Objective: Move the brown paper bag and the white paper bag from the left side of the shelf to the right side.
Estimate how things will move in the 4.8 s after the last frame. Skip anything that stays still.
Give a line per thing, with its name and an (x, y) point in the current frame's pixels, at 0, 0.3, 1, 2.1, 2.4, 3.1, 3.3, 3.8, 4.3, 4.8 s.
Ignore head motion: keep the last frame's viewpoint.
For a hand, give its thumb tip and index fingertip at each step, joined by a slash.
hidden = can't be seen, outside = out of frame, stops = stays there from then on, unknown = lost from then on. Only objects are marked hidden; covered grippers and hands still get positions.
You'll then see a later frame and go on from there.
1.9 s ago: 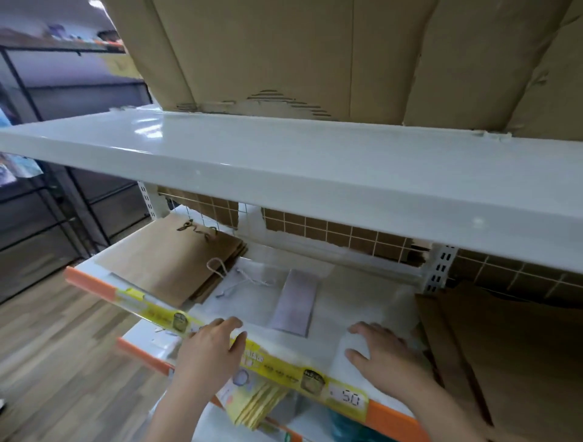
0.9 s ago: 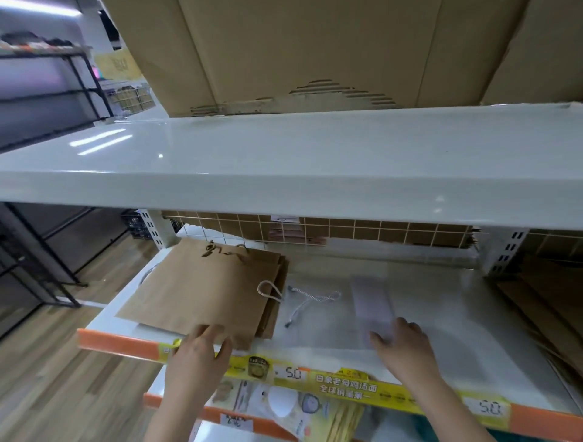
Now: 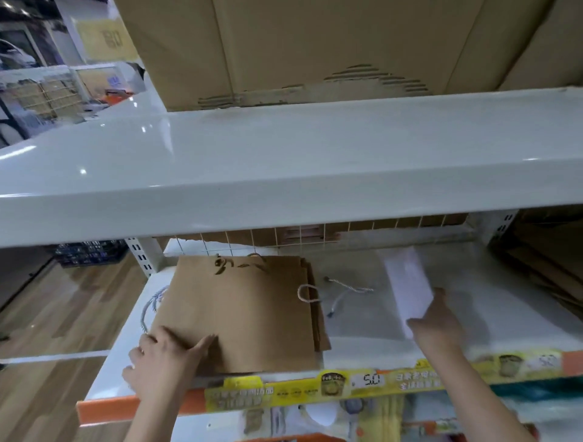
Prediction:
brown paper bag: (237, 313) (241, 314) (249, 294) (382, 286) (423, 267) (535, 275) (555, 282) (574, 265) outside outside
translucent white paper bag: (377, 295) (375, 296) (435, 280) outside outside outside outside outside outside outside
left hand: (213, 332)/(163, 339) (201, 333)/(156, 339) (194, 306)/(190, 289) (374, 328)/(373, 317) (414, 290)/(405, 275) (556, 315)/(573, 312) outside/(554, 303) outside/(537, 270) outside outside
right hand: (414, 324)/(434, 299) (423, 324)/(425, 300) (475, 322)/(488, 295) outside outside outside outside outside outside outside

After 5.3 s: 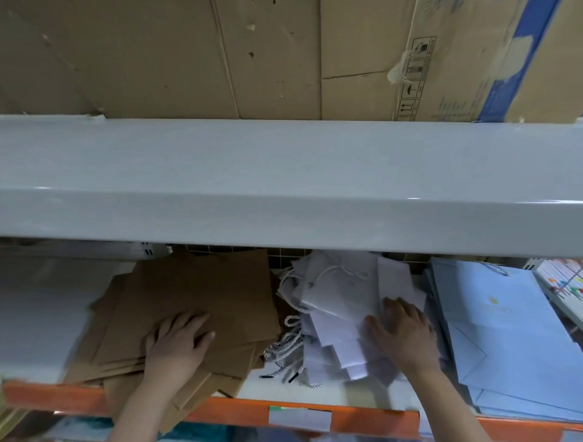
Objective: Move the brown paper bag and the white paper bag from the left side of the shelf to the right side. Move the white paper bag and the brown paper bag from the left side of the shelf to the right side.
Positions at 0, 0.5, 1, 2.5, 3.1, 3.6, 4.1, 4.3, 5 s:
left hand: (212, 326)/(208, 307) (185, 318)/(186, 306) (53, 344)/(69, 324) outside outside outside outside outside outside
right hand: (370, 315)/(383, 300) (316, 312)/(321, 296) (172, 340)/(193, 320) outside outside outside outside outside outside

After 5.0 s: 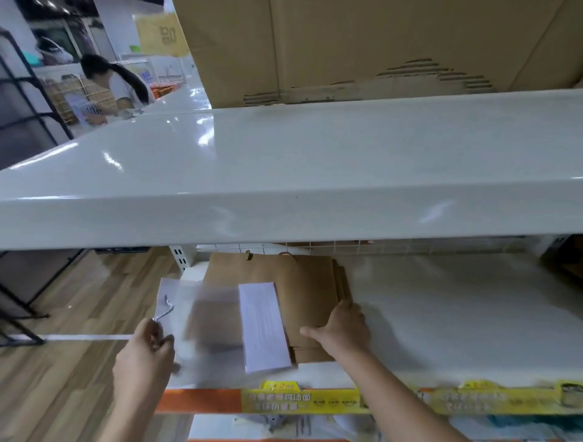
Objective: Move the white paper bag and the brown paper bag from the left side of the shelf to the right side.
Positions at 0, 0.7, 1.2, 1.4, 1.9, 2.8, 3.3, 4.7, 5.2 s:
translucent white paper bag: (223, 330) (271, 309) (344, 299) (392, 300) (470, 302) (561, 283) outside outside outside
brown paper bag: (287, 301) (360, 297) (453, 308) (511, 316) outside outside outside stops
left hand: (166, 345)/(159, 345) (212, 315)/(221, 292) (297, 309)/(294, 294) (351, 317)/(349, 303) (454, 322)/(452, 307) (561, 299)/(578, 288) outside outside outside
right hand: (302, 326)/(345, 304) (409, 317)/(424, 298) (511, 341)/(527, 324) outside outside outside outside outside outside

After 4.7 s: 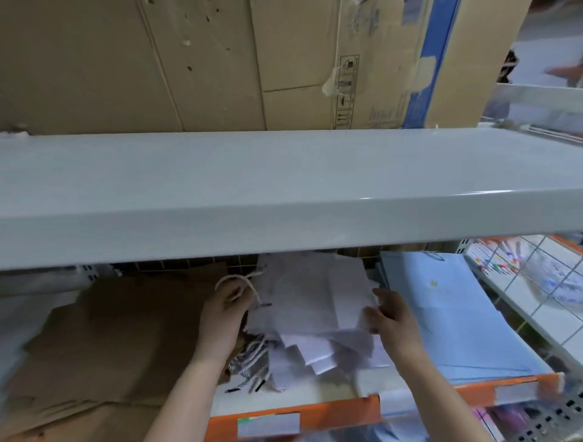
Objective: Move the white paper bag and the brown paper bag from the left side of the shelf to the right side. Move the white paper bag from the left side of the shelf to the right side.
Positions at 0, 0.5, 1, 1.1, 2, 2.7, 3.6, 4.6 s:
left hand: (250, 294)/(254, 291) (211, 329)/(202, 316) (193, 332)/(187, 319) (170, 335)/(167, 324) outside outside outside outside
right hand: (368, 312)/(371, 294) (348, 315)/(351, 307) (326, 301)/(328, 289) (300, 301)/(302, 288) (20, 397)/(41, 369) outside outside outside

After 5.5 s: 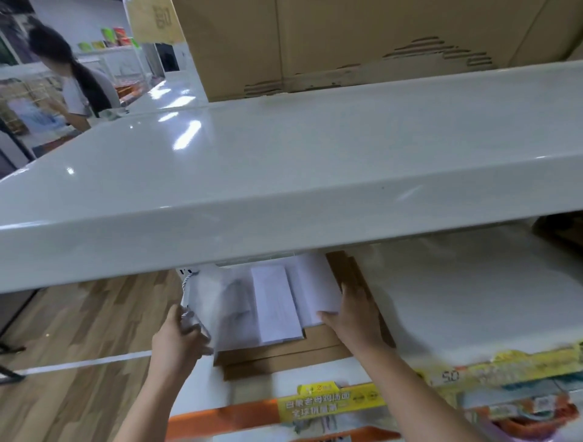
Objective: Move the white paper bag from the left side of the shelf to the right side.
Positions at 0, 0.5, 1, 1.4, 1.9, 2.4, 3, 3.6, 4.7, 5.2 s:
translucent white paper bag: (244, 306) (245, 295) (295, 282) (373, 280) (471, 284) (517, 244) outside outside outside outside
translucent white paper bag: (312, 290) (326, 288) (408, 289) (503, 287) outside outside outside outside outside outside
left hand: (195, 338)/(195, 322) (196, 322)/(199, 299) (249, 301)/(251, 282) (326, 307)/(326, 290) (439, 324)/(424, 309) (489, 269)/(501, 255) (567, 264)/outside outside outside outside
right hand: (319, 310)/(345, 282) (379, 300)/(379, 285) (476, 318)/(472, 291) outside outside outside outside outside outside outside

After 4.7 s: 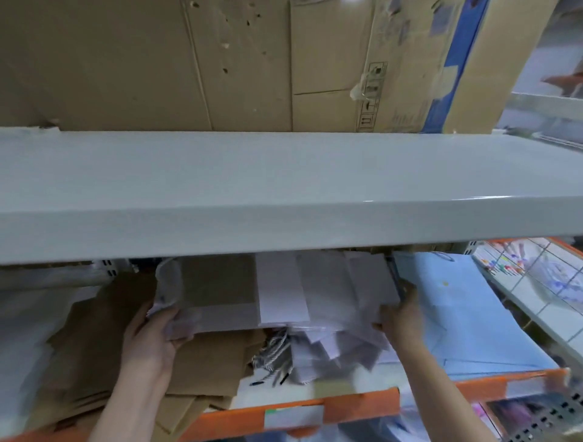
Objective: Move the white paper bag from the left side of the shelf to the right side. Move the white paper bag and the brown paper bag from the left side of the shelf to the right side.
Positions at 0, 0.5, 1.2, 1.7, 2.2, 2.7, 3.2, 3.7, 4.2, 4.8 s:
translucent white paper bag: (232, 292) (325, 286) (330, 283) (330, 283) (330, 283) (330, 283) (330, 283) hidden hidden hidden
translucent white paper bag: (346, 292) (376, 285) hidden hidden hidden hidden hidden hidden hidden hidden
left hand: (176, 306)/(167, 292) (293, 279)/(292, 276) (327, 307)/(316, 296) (266, 311)/(263, 297) (64, 376)/(70, 355) outside outside outside outside outside
right hand: (388, 311)/(396, 283) (389, 301)/(376, 297) (374, 306)/(370, 292) (344, 300)/(340, 285) (222, 352)/(227, 322) (96, 392)/(116, 350) (15, 370)/(30, 335) outside outside outside

